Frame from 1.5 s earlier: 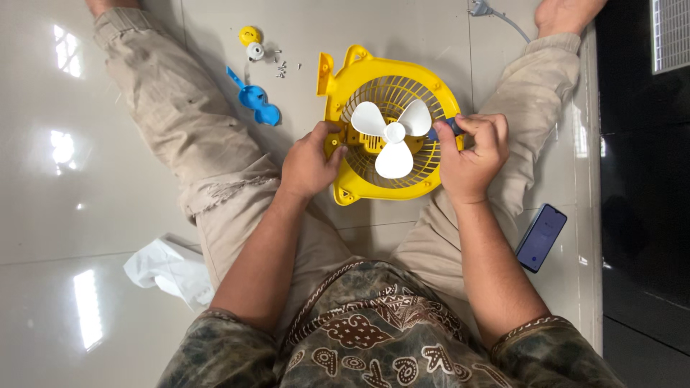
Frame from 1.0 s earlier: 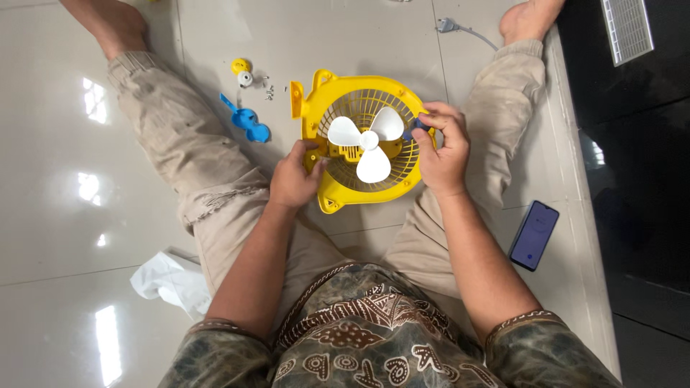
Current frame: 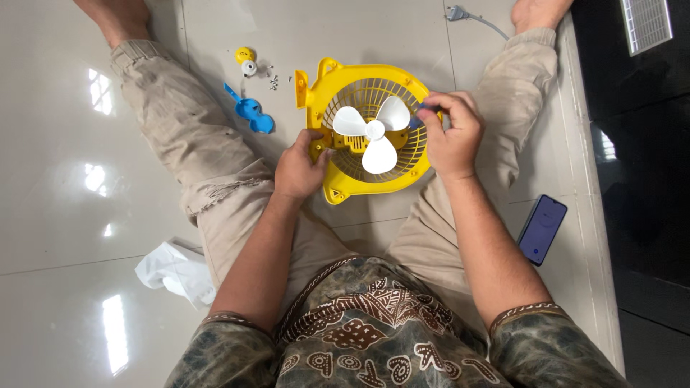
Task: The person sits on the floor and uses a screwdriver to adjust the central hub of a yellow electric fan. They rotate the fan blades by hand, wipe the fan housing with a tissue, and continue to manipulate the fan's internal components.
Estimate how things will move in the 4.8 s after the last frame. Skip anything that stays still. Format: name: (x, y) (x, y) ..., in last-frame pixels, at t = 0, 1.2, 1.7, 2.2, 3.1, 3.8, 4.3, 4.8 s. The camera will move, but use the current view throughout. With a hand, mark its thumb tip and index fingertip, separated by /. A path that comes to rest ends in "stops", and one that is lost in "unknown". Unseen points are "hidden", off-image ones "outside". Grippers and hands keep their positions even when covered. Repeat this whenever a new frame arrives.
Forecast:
blue-handled screwdriver: (418, 121) (425, 116) (427, 118) (427, 119) (435, 113) (420, 116) (428, 118) (431, 117)
left hand: (329, 152)/(317, 136) (329, 152)/(317, 136) (329, 151)/(317, 136) (258, 136)/(253, 106) (330, 155)/(320, 159) (322, 152)/(322, 156) stops
right hand: (420, 113)/(431, 101) (438, 109)/(443, 99) (441, 112)/(449, 101) (428, 112)/(446, 105) (444, 110)/(456, 95) (431, 110)/(437, 98) (442, 113)/(445, 102) (443, 113)/(450, 101)

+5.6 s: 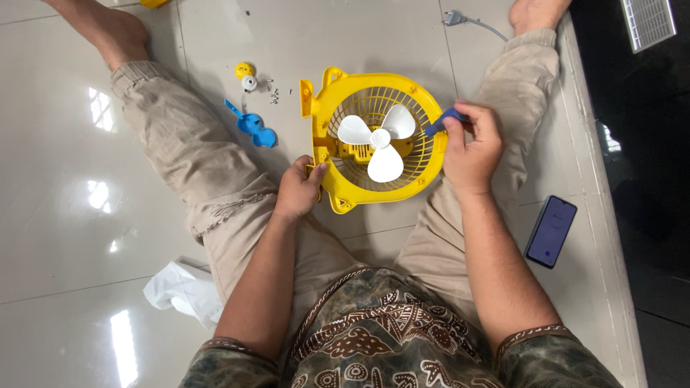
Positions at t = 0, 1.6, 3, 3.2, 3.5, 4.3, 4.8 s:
yellow fan housing: (376, 138) (378, 139) (385, 127) (374, 129) (360, 134) (362, 145) (356, 141)
white three-blade fan propeller: (379, 138) (379, 138) (379, 138) (379, 138) (364, 137) (364, 146) (366, 152)
blue-handled screwdriver: (440, 124) (466, 129) (422, 61) stops
crumpled white tissue: hidden outside hidden outside (290, 101) (239, 101) (246, 98)
left hand: (323, 164)/(323, 170) (324, 168)/(326, 171) (309, 150)/(309, 146) (303, 142)/(302, 138) (302, 129)/(292, 113) (308, 137)/(304, 115) (305, 136)/(303, 113)
right hand: (447, 119)/(456, 108) (461, 132)/(486, 115) unknown

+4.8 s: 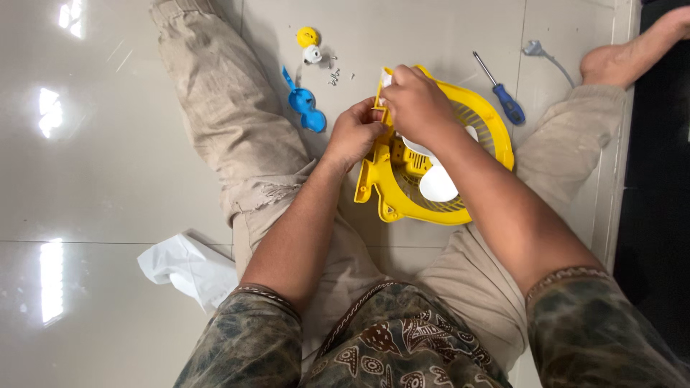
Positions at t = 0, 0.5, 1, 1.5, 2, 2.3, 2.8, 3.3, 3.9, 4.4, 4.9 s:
white three-blade fan propeller: (442, 164) (439, 162) (440, 154) (441, 153) (439, 153) (442, 152) (441, 149) (439, 154) (441, 161) stops
crumpled white tissue: (387, 82) (405, 89) (378, 177) (371, 181) (389, 174) (368, 190) (395, 167) (461, 198) (532, 187) (492, 209) (437, 223)
left hand: (383, 128)/(385, 104) (379, 112)/(387, 105) (380, 111)/(386, 110) (376, 113)/(382, 109) (375, 113)/(379, 109) (375, 112)/(381, 108) (378, 109)/(384, 107) (376, 113)/(381, 108) (378, 117)/(383, 111) stops
right hand: (392, 102)/(388, 98) (411, 90)/(409, 86) (374, 177)/(376, 173) (368, 187)/(366, 185) (385, 192)/(378, 188) (363, 215)/(360, 203) (393, 176)/(388, 164) (456, 211)/(444, 203) (513, 201)/(506, 190) (485, 219)/(480, 210) (433, 229)/(423, 218)

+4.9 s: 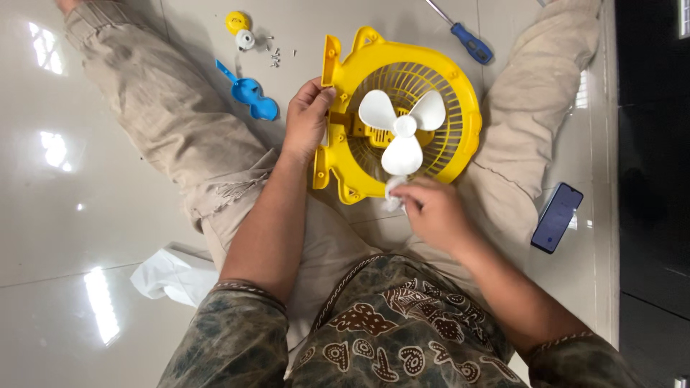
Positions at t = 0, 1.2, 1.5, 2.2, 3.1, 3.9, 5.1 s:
yellow fan housing: (401, 121) (403, 116) (406, 118) (405, 126) (407, 130) (408, 133) (408, 126)
white three-blade fan propeller: (404, 126) (411, 115) (409, 117) (408, 129) (412, 134) (414, 137) (413, 123)
crumpled white tissue: (395, 193) (338, 87) (343, 89) (358, 73) (350, 39) outside (535, 60)
left hand: (330, 89)/(335, 81) (316, 83)/(332, 79) (320, 82)/(332, 86) (328, 82)/(341, 84) (336, 84)/(347, 82) (334, 86)/(348, 87) (323, 83)/(337, 89)
right hand: (408, 196)/(396, 186) (342, 108)/(337, 98) (333, 119)/(336, 107) (382, 59)/(365, 53) (371, 44)/(351, 41) outside (538, 59)/(548, 38)

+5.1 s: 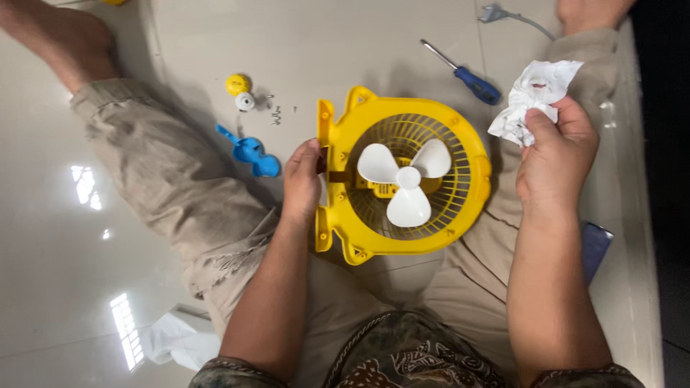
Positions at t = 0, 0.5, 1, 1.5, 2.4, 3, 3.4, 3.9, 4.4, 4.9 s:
yellow fan housing: (404, 177) (397, 184) (395, 169) (419, 212) (419, 212) (408, 180) (404, 183) stops
white three-blade fan propeller: (408, 178) (401, 183) (400, 169) (451, 264) (451, 264) (404, 208) (400, 212) (392, 219) (389, 221) (395, 215)
crumpled white tissue: (533, 101) (406, 110) (510, 64) (488, 67) stops
left hand: (313, 147)/(328, 150) (319, 151)/(328, 149) (310, 144)/(304, 135) (296, 191)/(430, 137) (343, 176)/(323, 158) (351, 173)/(354, 168) (346, 174)/(350, 168) (345, 175)/(347, 166) (347, 176)/(345, 168) (347, 177)/(344, 173)
right hand: (529, 116)/(537, 95) (437, 131)/(427, 123) (530, 83)/(558, 54) (406, 208)/(414, 162) (437, 193)/(438, 169) (406, 195)/(410, 169) (402, 198)/(405, 168) (394, 206)/(379, 131) (397, 205)/(373, 135) (401, 204)/(385, 162)

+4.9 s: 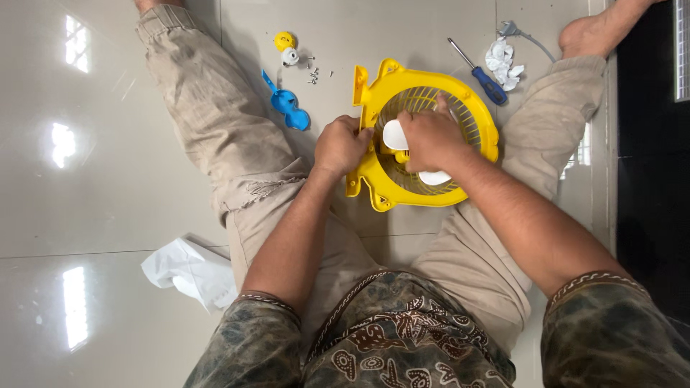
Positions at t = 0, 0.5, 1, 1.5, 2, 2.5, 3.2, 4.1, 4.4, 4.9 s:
white three-blade fan propeller: (425, 143) (425, 148) (434, 134) (444, 144) (456, 144) (467, 135) (462, 134) (445, 117) (438, 119) (443, 124)
blue-handled screwdriver: (478, 72) (478, 72) (478, 72) (478, 72) (478, 72) (478, 72) (478, 72) (485, 70) (523, 48) (493, 104)
left hand: (370, 130)/(367, 129) (369, 132)/(367, 130) (369, 132)/(362, 132) (398, 221)/(383, 216) (415, 149)/(386, 115) (422, 159)/(397, 99) (423, 160)/(397, 116) (425, 165)/(398, 126) (427, 162)/(401, 130) (426, 162)/(402, 132)
right hand: (413, 166)/(405, 124) (419, 174)/(418, 132) (431, 145)/(438, 94) (464, 150)/(470, 135) (428, 182)/(423, 176) (470, 158)/(490, 133) (460, 161)/(469, 150) (487, 100)/(502, 83) (530, 66)/(546, 54) (495, 98)/(509, 92)

